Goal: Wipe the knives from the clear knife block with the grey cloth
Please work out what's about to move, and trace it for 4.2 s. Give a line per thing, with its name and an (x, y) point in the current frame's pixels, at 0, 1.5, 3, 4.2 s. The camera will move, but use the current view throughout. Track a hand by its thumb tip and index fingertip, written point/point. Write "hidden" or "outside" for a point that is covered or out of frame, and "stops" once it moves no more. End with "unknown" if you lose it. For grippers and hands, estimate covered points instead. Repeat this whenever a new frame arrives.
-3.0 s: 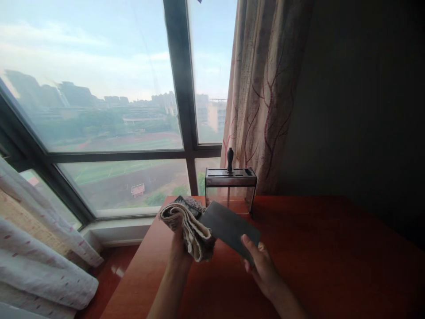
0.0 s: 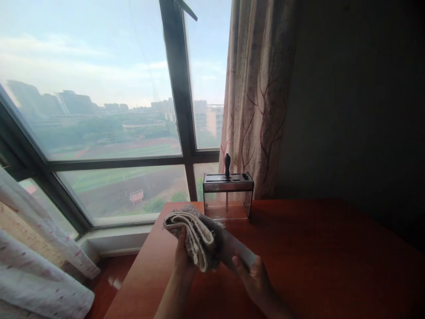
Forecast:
grey patterned cloth: (194, 237) (199, 240) (204, 242) (220, 253)
black-handled cleaver: (230, 247) (224, 249) (201, 213) (224, 164)
left hand: (191, 230)/(197, 222) (192, 229)/(197, 224) (201, 230)/(202, 226) (222, 244)/(221, 237)
right hand: (236, 258)/(234, 264) (225, 268)/(231, 301) (240, 267)/(237, 270) (213, 123)/(211, 110)

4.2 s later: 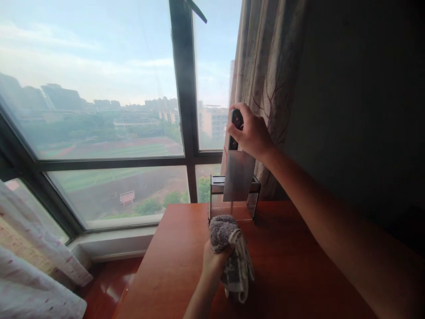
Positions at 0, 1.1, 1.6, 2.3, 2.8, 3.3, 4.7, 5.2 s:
black-handled cleaver: (238, 165) (226, 159) (225, 177) (222, 194) stops
black-handled honing steel: (234, 177) (234, 177) (234, 177) (234, 177) (234, 177) (234, 177) (237, 158) (239, 153)
left hand: (233, 245)/(230, 238) (223, 235)/(226, 231) unknown
right hand: (229, 124)/(228, 111) (216, 126)/(216, 114) (217, 151)/(217, 141) (214, 167)/(215, 156) (214, 169)/(216, 155) (224, 158)/(224, 145) (238, 137)/(235, 132) (239, 130)/(237, 123)

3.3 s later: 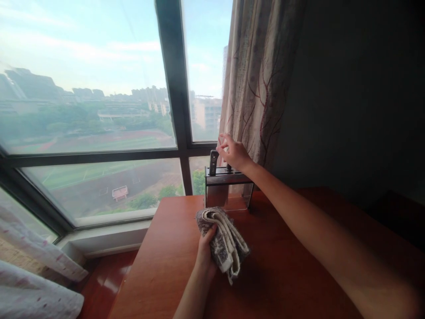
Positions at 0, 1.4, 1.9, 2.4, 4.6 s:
grey patterned cloth: (223, 241) hidden hidden (215, 236) (189, 232)
black-handled honing steel: (228, 170) (233, 149) (234, 143) (245, 128) (209, 246)
right hand: (219, 149)/(218, 135) (233, 127)/(230, 121) (234, 119)/(232, 112) (252, 95)/(254, 86) (224, 261)/(217, 250)

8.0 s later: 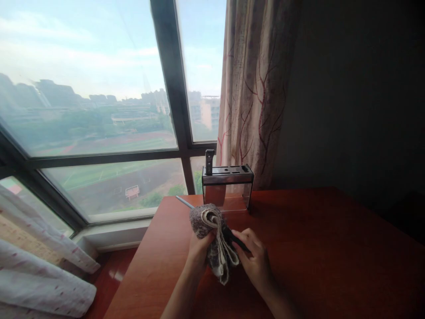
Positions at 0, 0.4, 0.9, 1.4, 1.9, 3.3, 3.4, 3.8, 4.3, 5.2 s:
grey patterned cloth: (214, 237) (213, 238) (210, 237) (203, 233) (211, 235) (211, 237) (205, 235) (183, 228) (176, 227) (174, 226)
left hand: (217, 231)/(214, 225) (215, 230)/(216, 225) (214, 230)/(212, 223) (203, 223)/(204, 221) (214, 229)/(212, 223) (213, 227)/(210, 222) unknown
right hand: (236, 244)/(230, 233) (233, 247)/(228, 237) (231, 241)/(226, 242) (231, 248)/(226, 235) (235, 239)/(227, 242) (237, 239)/(229, 239) (236, 240)/(228, 239) (240, 239)/(234, 238) (248, 234)/(243, 228) (243, 234)/(241, 229)

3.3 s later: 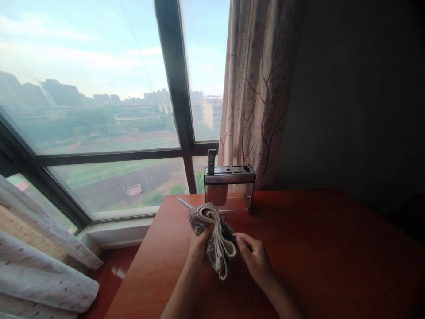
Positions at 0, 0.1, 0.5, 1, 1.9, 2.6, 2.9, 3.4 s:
grey patterned cloth: (213, 236) (207, 234) (186, 227) (179, 226) (176, 224) (176, 225) (180, 229) (176, 227)
black-handled honing steel: (218, 227) (217, 227) (217, 231) (226, 226) (220, 228) (226, 227) (236, 229) (222, 233)
right hand: (239, 238)/(230, 238) (238, 239)/(229, 239) (242, 238)/(235, 238) (250, 234)/(245, 228) (245, 234)/(243, 229) (247, 235)/(246, 229) (263, 223)/(257, 229) (247, 229)/(244, 240)

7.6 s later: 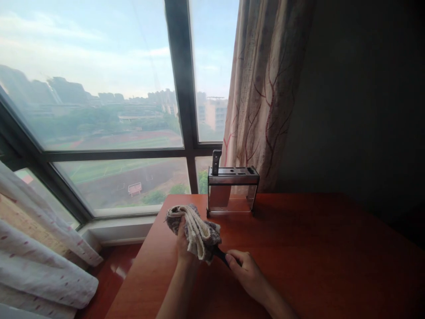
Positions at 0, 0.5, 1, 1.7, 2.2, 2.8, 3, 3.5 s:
grey patterned cloth: (194, 231) (179, 230) (201, 229) (177, 223) (184, 224) (192, 225) (195, 226) (208, 235)
black-handled honing steel: (210, 246) (205, 249) (215, 242) (212, 237) (221, 234) (222, 230) (226, 229) (227, 224)
left hand: (189, 217)/(196, 217) (169, 217)/(173, 211) (197, 219)/(201, 218) (170, 216)/(172, 210) (174, 214)/(179, 208) (184, 214)/(190, 210) (187, 216)/(192, 212) (206, 224)/(208, 223)
right hand: (226, 255)/(227, 272) (224, 260)/(220, 268) (232, 247)/(228, 260) (234, 250)/(230, 239) (251, 233)/(240, 237) (247, 237)/(243, 233) (256, 230)/(248, 235) (255, 230)/(246, 232)

